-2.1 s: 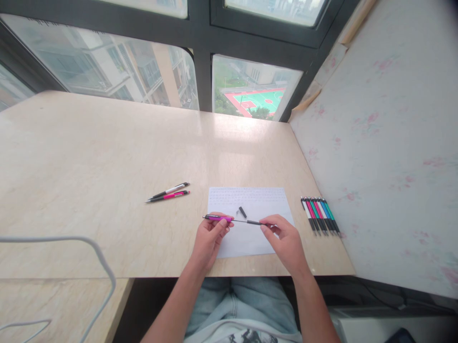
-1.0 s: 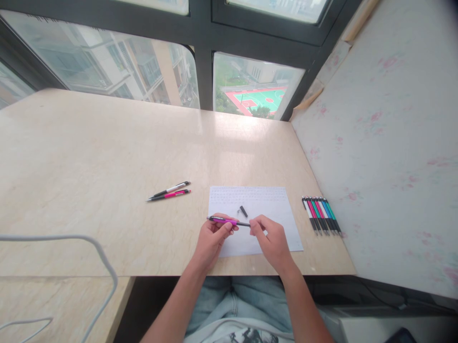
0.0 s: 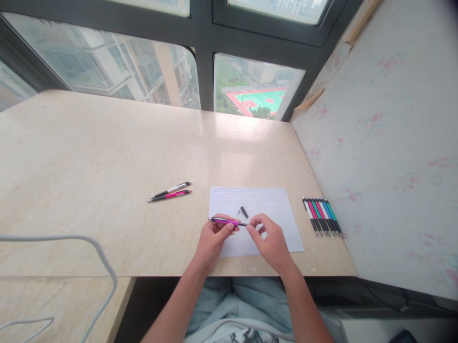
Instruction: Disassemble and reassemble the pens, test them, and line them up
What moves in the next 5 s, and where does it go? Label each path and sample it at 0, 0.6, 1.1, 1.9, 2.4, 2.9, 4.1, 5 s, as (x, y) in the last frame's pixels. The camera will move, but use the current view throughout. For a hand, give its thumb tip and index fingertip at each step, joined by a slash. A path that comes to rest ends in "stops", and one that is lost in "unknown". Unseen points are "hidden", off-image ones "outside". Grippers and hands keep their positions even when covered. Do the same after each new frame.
thin black pen barrel tube: (243, 225) (244, 226) (239, 217) (242, 218) hidden hidden hidden hidden
black rubber pen grip: (244, 212) (244, 212) (244, 212) (261, 219) (243, 222) (239, 218) (244, 221) (243, 224)
silver pen tip cone: (239, 212) (239, 212) (239, 212) (239, 212) (239, 212) hidden (253, 222) (252, 226)
left hand: (234, 224)/(233, 222) (235, 225)/(235, 224) (226, 218)/(225, 216) (229, 221)/(228, 218) (232, 223)/(231, 220) (227, 221)/(226, 217) (232, 222)/(231, 219) (232, 223)/(231, 219)
right hand: (249, 225)/(250, 227) (252, 223)/(252, 238) (250, 217)/(250, 214) (268, 221)/(267, 218) (248, 225)/(246, 218) (243, 216)/(237, 216) (255, 223)/(252, 222) (252, 227)/(251, 229)

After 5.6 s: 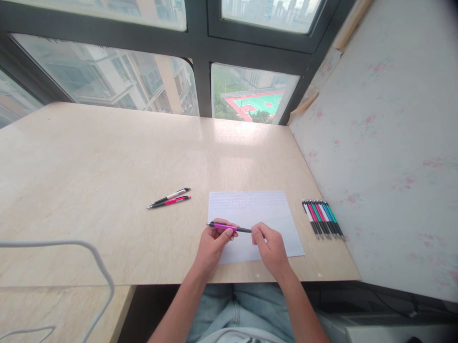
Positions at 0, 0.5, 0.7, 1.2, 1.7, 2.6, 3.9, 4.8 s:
purple pen: (230, 228) (230, 230) (231, 227) (260, 224) (267, 220) (280, 223) (266, 214) (267, 215)
black rubber pen grip: (244, 231) (238, 242) (236, 243) (253, 239) (257, 232) (265, 227) hidden hidden
silver pen tip cone: (247, 241) (244, 251) (245, 250) (248, 248) (252, 240) (257, 229) (247, 206) hidden
right hand: (254, 228)/(254, 244) (245, 237)/(241, 237) (237, 247)/(232, 226) (255, 235)/(272, 203) (263, 227)/(281, 203) (264, 219)/(270, 223) (251, 203)/(252, 213) (253, 204)/(255, 214)

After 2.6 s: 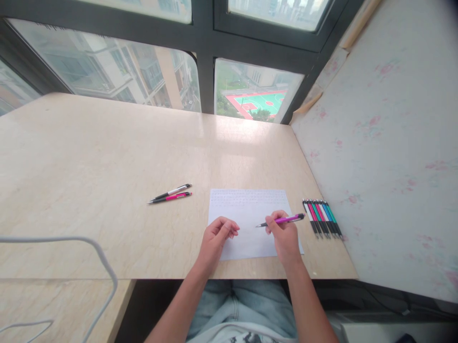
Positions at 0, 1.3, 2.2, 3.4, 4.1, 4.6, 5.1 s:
purple pen: (281, 221) (267, 212) (268, 213) (274, 216) (260, 222) (241, 230) (240, 233)
black rubber pen grip: (266, 225) hidden hidden (270, 232) (257, 240) hidden hidden
silver pen tip cone: (258, 227) (249, 204) hidden (268, 242) (256, 250) hidden hidden
left hand: (231, 223)/(236, 230) (230, 221)/(235, 227) (230, 219)/(235, 227) (230, 221)/(234, 225) (232, 222)/(235, 223) (235, 224)/(233, 214) (238, 226)/(233, 210)
right hand: (266, 217)/(271, 221) (252, 201)/(253, 211) (254, 201)/(256, 212) (273, 207)/(275, 195) (254, 220)/(263, 201) (240, 241)/(234, 221) (239, 246)/(235, 220)

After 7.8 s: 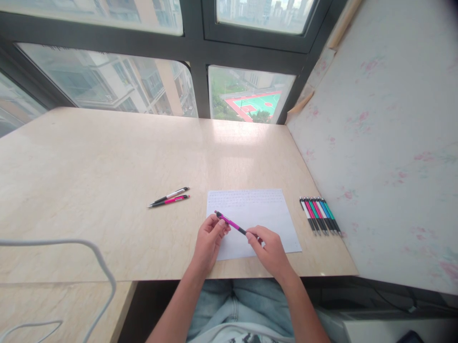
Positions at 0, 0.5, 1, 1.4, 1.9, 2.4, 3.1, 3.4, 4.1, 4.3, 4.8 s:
purple pen: (233, 225) (233, 226) (233, 235) (237, 230) (304, 216) (306, 215) (298, 216) (299, 216) (302, 212) stops
black rubber pen grip: (243, 232) (242, 232) (232, 251) (239, 246) (300, 228) (297, 224) hidden hidden hidden hidden (308, 225)
silver pen tip cone: hidden hidden (231, 262) (241, 256) (298, 236) (292, 229) hidden hidden hidden hidden (311, 234)
black rubber pen grip: (159, 204) (159, 204) (159, 204) (159, 204) (159, 204) (159, 204) (159, 204) (159, 204) (159, 204) (159, 204) (176, 222)
left hand: (225, 221)/(224, 224) (224, 222)/(222, 225) (233, 225)/(232, 228) (232, 226)/(230, 224) (230, 224)/(231, 225) (230, 223)/(230, 224) (229, 223)/(231, 224) (229, 224)/(231, 224) (229, 224)/(229, 224) (229, 225)/(229, 224) (177, 210)/(184, 203)
right hand: (249, 234)/(244, 238) (248, 237)/(243, 235) (239, 238)/(235, 235) (237, 238)/(235, 228) (301, 218)/(301, 214) (302, 217)/(321, 201) (303, 224)/(302, 218) (303, 223)/(302, 221) (307, 219)/(307, 218) (299, 220)/(297, 217) (281, 225)/(278, 225)

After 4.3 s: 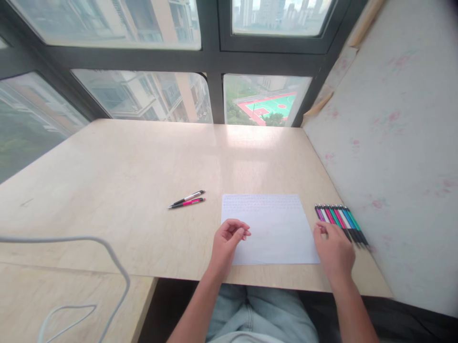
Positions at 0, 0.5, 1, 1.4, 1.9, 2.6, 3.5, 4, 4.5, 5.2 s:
pink pen: (188, 204) (192, 203) (195, 228) (227, 261) (257, 257) (250, 239) (249, 237) (251, 235) (255, 235) (248, 233)
black rubber pen grip: (177, 207) (194, 225) (216, 248) (237, 271) (272, 264) (266, 244) (265, 238) (266, 237) (270, 236) (262, 234)
silver pen tip cone: hidden hidden (171, 233) (240, 269) (256, 259) (274, 247) (274, 243) (273, 240) (272, 239) (270, 236)
left hand: (243, 229)/(243, 228) (193, 211)/(200, 204) (199, 226)/(204, 226) (220, 244)/(217, 237) (244, 249)/(238, 241) (251, 239)/(253, 239) (253, 240)/(254, 238) (255, 240)/(256, 237) (259, 241)/(260, 239) (251, 237)/(251, 234)
right hand: (317, 227)/(316, 224) (297, 232)/(294, 232) (299, 237)/(294, 236) (286, 254)/(280, 251) (279, 256)/(273, 267) (269, 247)/(267, 251) (271, 238)/(269, 251) (271, 242)/(268, 245) (277, 237)/(276, 255) (272, 238)/(267, 244)

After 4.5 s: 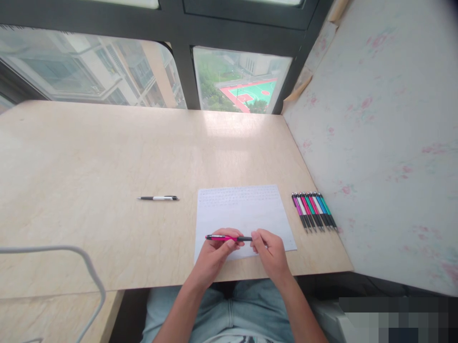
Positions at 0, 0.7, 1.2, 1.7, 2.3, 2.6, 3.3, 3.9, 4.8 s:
pink pen: (228, 238) (222, 236) (221, 235) (216, 233) (216, 234) (216, 234) (219, 233) (215, 233) (223, 236)
black rubber pen grip: (244, 238) (237, 235) (236, 234) (231, 232) (229, 233) (230, 233) (239, 233) (249, 219) (233, 216)
silver pen tip cone: (249, 237) (247, 235) (249, 233) (252, 223) (234, 210) (233, 211) (230, 214) stops
left hand: (235, 241)/(237, 238) (227, 237)/(228, 233) (226, 236)/(227, 232) (222, 233)/(222, 230) (220, 235)/(221, 231) (220, 233)/(221, 231) (224, 234)/(225, 231) (221, 234)/(219, 231) (230, 238)/(230, 236)
right hand: (254, 233)/(253, 251) (249, 236)/(245, 242) (249, 235)/(246, 236) (253, 225)/(250, 225) (237, 213)/(233, 214) (237, 215)/(232, 212) (245, 235)/(242, 236) (256, 222)/(254, 221) (245, 233)/(247, 248)

